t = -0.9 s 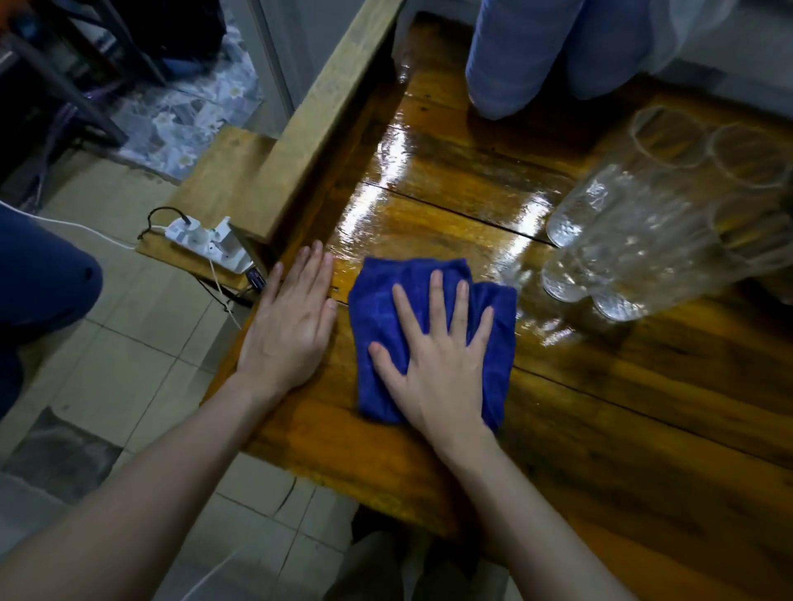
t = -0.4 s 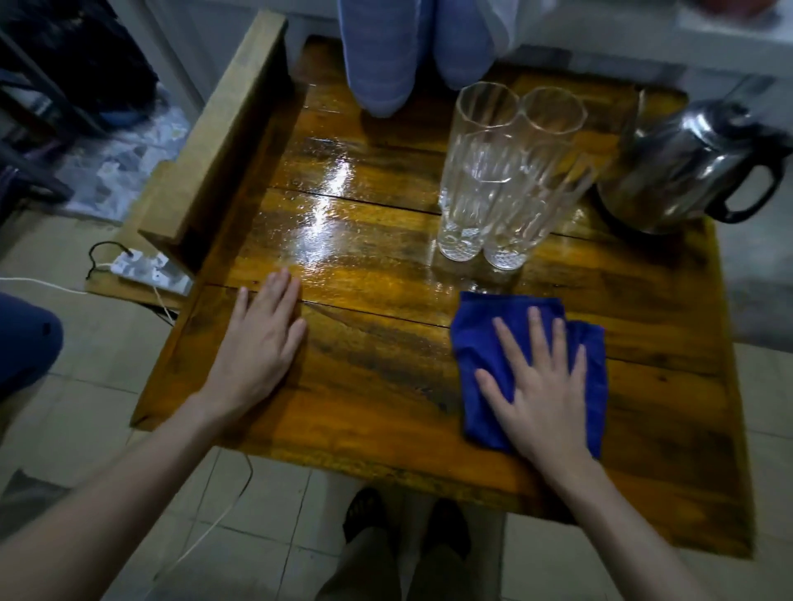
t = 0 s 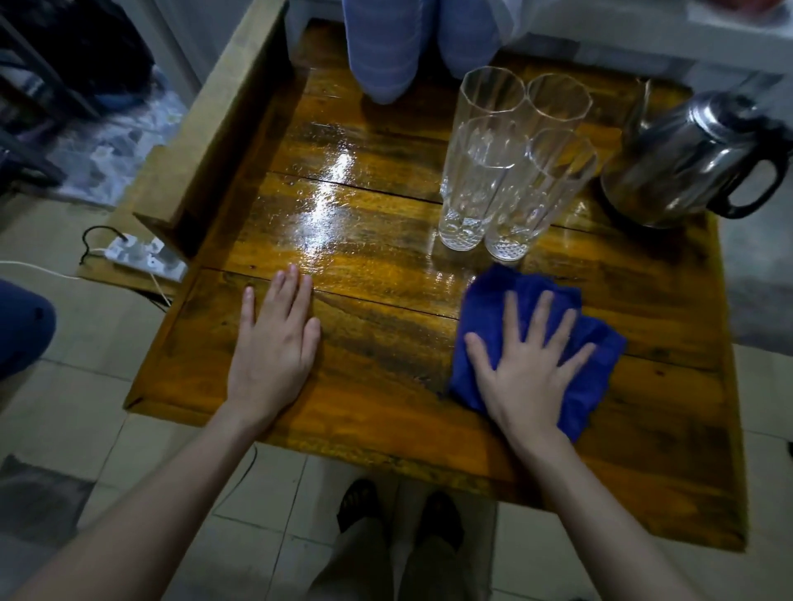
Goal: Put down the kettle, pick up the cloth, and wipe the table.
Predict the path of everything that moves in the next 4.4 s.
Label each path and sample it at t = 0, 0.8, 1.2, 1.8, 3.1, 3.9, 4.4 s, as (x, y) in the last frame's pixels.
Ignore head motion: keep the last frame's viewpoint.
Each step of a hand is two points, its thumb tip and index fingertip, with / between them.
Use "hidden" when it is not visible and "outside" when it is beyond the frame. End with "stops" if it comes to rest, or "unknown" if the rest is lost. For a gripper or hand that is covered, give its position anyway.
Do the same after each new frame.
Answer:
blue cloth: (535, 349) (532, 338) (433, 409) (376, 342) (407, 330) (410, 381) (684, 438)
left hand: (315, 317)/(304, 274) (313, 316)/(303, 274) (308, 315)/(302, 276) (229, 331)/(222, 289) (215, 333)/(215, 293) (312, 359)/(314, 317) (469, 378)/(465, 334)
right hand: (473, 335)/(515, 298) (471, 325)/(512, 286) (402, 454)/(389, 379) (308, 353)/(345, 295) (372, 358)/(381, 296) (378, 397)/(396, 341) (644, 430)/(678, 386)

